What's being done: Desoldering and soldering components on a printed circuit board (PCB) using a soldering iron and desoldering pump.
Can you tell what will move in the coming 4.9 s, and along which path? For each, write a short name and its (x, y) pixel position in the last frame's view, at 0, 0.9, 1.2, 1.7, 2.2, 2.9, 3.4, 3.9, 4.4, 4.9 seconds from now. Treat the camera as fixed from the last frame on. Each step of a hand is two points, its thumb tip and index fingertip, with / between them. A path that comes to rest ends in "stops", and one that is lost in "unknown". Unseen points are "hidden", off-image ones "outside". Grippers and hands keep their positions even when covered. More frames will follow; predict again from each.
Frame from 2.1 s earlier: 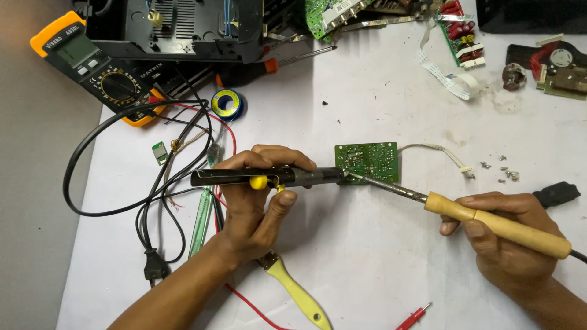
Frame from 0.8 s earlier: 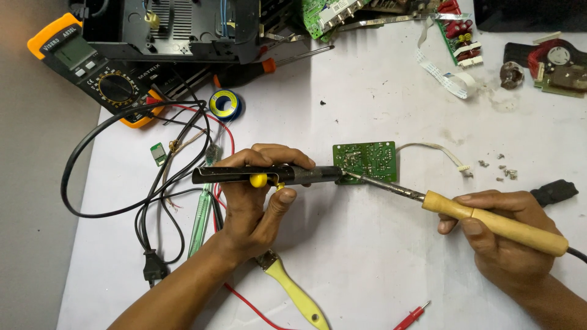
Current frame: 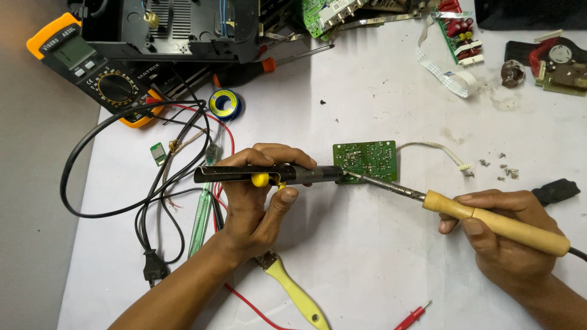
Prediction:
wooden-handled soldering iron: (460, 212) (478, 208) (477, 202) stops
black and yellow desoldering pump: (269, 174) (239, 167) (204, 141) (165, 156) (157, 150) (162, 158) (165, 145) (157, 138) (159, 153) (150, 141)
left hand: (288, 187)/(266, 172) (251, 175)/(231, 164) (191, 138)/(184, 119) (43, 152)/(162, 175) (146, 151)/(164, 159) (91, 161)/(175, 179) (103, 141)/(180, 149) (103, 138)/(168, 143) (48, 143)/(157, 174) (95, 133)/(160, 153)
right hand: (467, 214)/(475, 199) (492, 210)/(487, 196) (494, 202)/(487, 194) (491, 197)/(488, 190) (491, 200)/(485, 192) stops

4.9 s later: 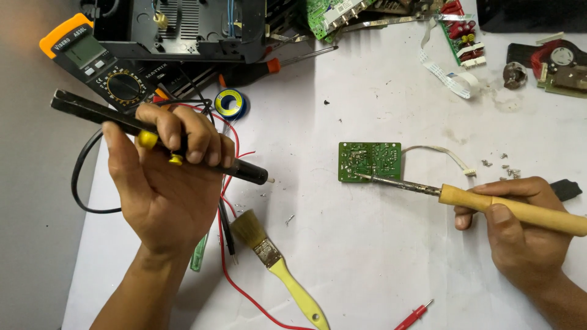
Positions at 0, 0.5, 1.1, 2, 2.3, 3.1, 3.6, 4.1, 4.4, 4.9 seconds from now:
wooden-handled soldering iron: (477, 203) (476, 203) (477, 202) (488, 193) (494, 187) (484, 213) (486, 209) (483, 206) (482, 207) (480, 200)
black and yellow desoldering pump: (162, 138) (175, 149) (190, 163) (290, 191) (302, 186) (271, 165) (264, 150) (261, 154) stops
translucent green toothbrush: (196, 194) (196, 194) (196, 194) (196, 194) (196, 194) (196, 194) (196, 194) (196, 194) (196, 194) (189, 210)
left hand: (111, 129)/(171, 150) (46, 191)/(176, 163) (187, 164)/(201, 154) (297, 194)/(317, 162) (312, 186)/(334, 154) (273, 168)/(298, 141) (283, 149)/(282, 128) (281, 158)/(277, 140) (283, 159)/(279, 135) (180, 153)/(171, 160)
right hand: (494, 200)/(485, 193) (492, 203)/(485, 192) (493, 199)/(485, 190) (520, 201)/(509, 188) (521, 204)/(509, 182) (496, 211)/(496, 204) (507, 209)/(504, 202) (501, 208)/(500, 197) (496, 204)/(498, 198) (505, 202)/(494, 221)

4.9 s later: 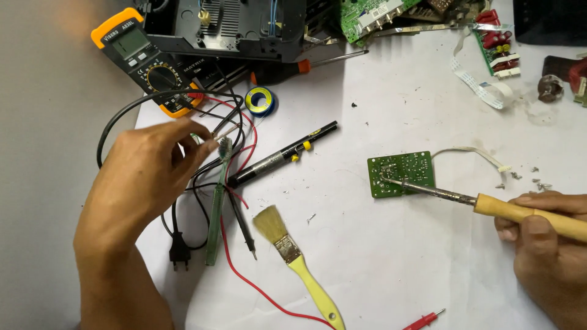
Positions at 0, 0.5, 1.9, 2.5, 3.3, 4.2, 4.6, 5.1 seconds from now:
blue and yellow solder spool: (260, 101) (260, 101) (265, 98) (325, 168) (341, 176) (348, 175) stops
left hand: (213, 144)/(203, 151) (240, 183)/(238, 177) (273, 106)/(264, 81) (338, 170)/(337, 156) (350, 179)/(339, 169) (359, 176)/(346, 168) stops
right hand: (534, 215)/(521, 234) (537, 207)/(520, 246) (541, 198)/(533, 199) (543, 203)/(536, 201) (536, 207)/(530, 205) (529, 207)/(524, 203) stops

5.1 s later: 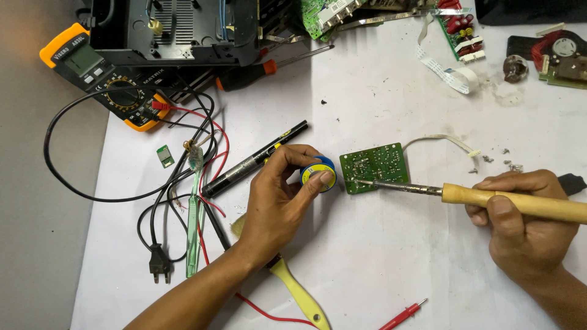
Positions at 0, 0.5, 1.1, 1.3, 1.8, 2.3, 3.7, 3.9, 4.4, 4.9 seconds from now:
blue and yellow solder spool: (318, 175) (318, 175) (306, 170) (298, 170) (296, 172) (296, 173) (310, 187) (312, 184) stops
left hand: (328, 175)/(315, 169) (329, 175)/(316, 170) (314, 170)/(299, 163) (307, 169)/(292, 164) (307, 172)/(294, 167) (306, 172)/(295, 167) (322, 188)/(320, 173) (322, 189)/(325, 163) (318, 186)/(325, 165) (267, 150)/(270, 138)
right hand: (495, 191)/(492, 188) (495, 192)/(492, 188) (495, 191)/(494, 188) (496, 193)/(495, 188) (499, 191)/(499, 190) (501, 195)/(499, 191) (496, 196)/(497, 192) (496, 196)/(496, 192) (496, 197)/(498, 193) (511, 187)/(504, 184)

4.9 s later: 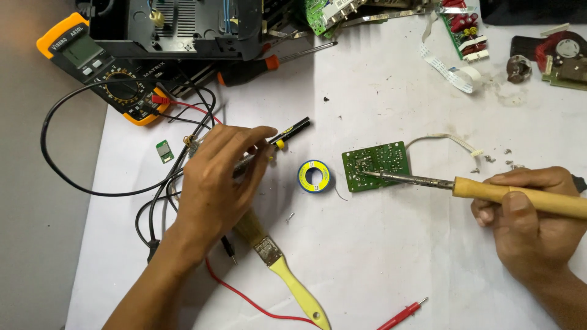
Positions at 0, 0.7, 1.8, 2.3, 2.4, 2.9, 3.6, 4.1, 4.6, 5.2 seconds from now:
wooden-handled soldering iron: (487, 192) (495, 182) (482, 203) (477, 204) (477, 204) (475, 202) (478, 205) (479, 202) (478, 200) (478, 196)
black and yellow desoldering pump: (257, 156) (256, 157) (233, 154) (257, 159) (258, 159) (261, 157) stops
left hand: (270, 146)/(273, 134) (265, 162)/(261, 131) (242, 159)/(248, 155) (264, 162)/(268, 158) (266, 164)/(268, 158) (268, 163)/(269, 156) stops
right hand: (513, 187)/(506, 184) (523, 180)/(514, 172) (500, 205)/(496, 191) (494, 206)/(492, 193) (494, 205)/(489, 192) (492, 206)/(489, 191) (498, 206)/(493, 193) (500, 204)/(497, 192) (495, 200)/(493, 190) (491, 197)/(486, 188)

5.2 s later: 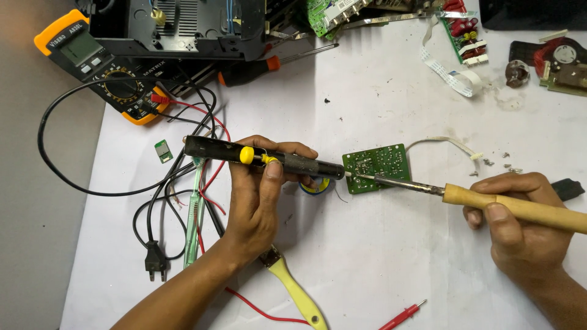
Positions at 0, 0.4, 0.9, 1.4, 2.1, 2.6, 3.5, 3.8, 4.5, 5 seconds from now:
black and yellow desoldering pump: (266, 159) (266, 159) (266, 159) (266, 159) (266, 159) (267, 159) (269, 168) (269, 169) (280, 182) (291, 194)
left hand: (272, 164)/(273, 156) (272, 164)/(273, 156) (272, 164)/(273, 156) (274, 165)/(274, 156) (273, 164)/(274, 156) (274, 165)/(274, 156) (281, 178)/(278, 164) (282, 178)/(279, 163) (299, 195)/(291, 168) (312, 205)/(306, 179)

